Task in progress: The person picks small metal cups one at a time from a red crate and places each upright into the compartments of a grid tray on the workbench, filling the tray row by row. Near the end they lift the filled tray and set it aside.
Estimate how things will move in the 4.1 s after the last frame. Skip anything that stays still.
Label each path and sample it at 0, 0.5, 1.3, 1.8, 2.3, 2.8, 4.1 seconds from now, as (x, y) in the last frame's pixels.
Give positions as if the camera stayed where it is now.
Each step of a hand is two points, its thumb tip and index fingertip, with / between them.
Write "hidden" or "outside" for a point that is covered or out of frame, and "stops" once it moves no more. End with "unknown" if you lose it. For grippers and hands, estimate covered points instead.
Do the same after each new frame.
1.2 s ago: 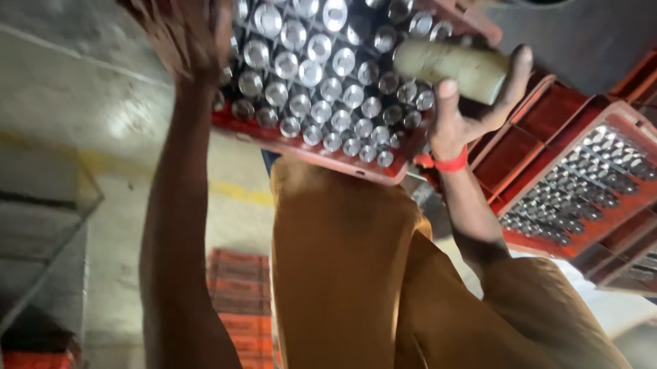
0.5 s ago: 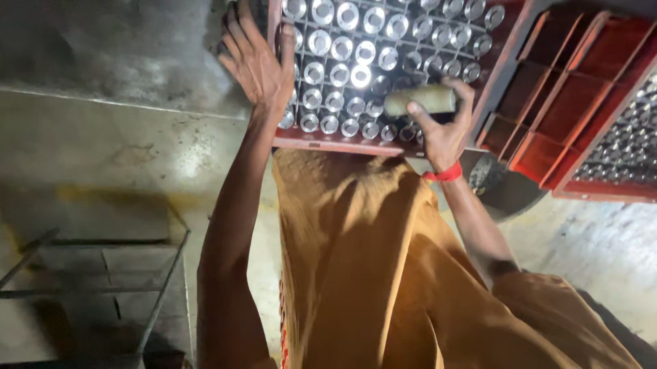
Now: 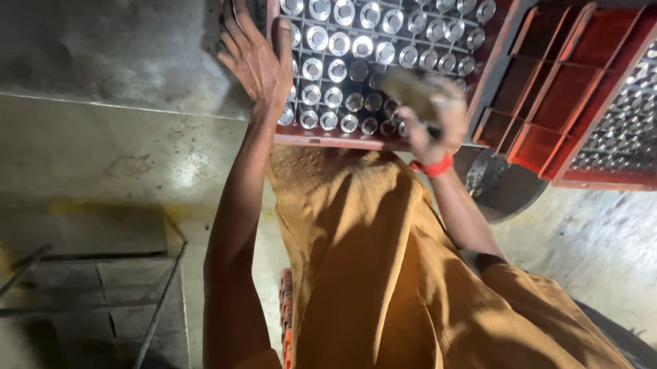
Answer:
olive-green cylindrical bottle: (413, 92) (411, 72) outside outside outside outside (357, 71)
left hand: (285, 21)/outside (282, 11)/outside (277, 5)/outside (279, 4)/outside (281, 8)/outside (291, 11)/outside outside
right hand: (395, 105)/(424, 87) (393, 90)/(412, 71) (420, 8)/outside outside outside outside (356, 80)/(363, 53)

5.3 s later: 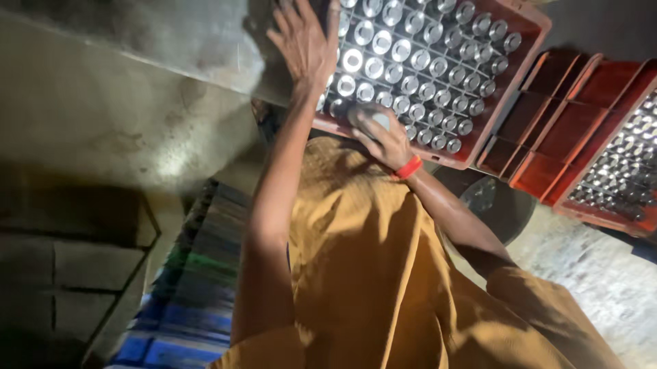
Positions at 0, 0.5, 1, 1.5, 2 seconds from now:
olive-green cylindrical bottle: (370, 120) (386, 122) (384, 75) (343, 107) (404, 49)
right hand: (368, 131)/(379, 112) (374, 137)/(388, 130) (369, 90)/(388, 66) (338, 112)/(342, 92) (389, 63)/(406, 36)

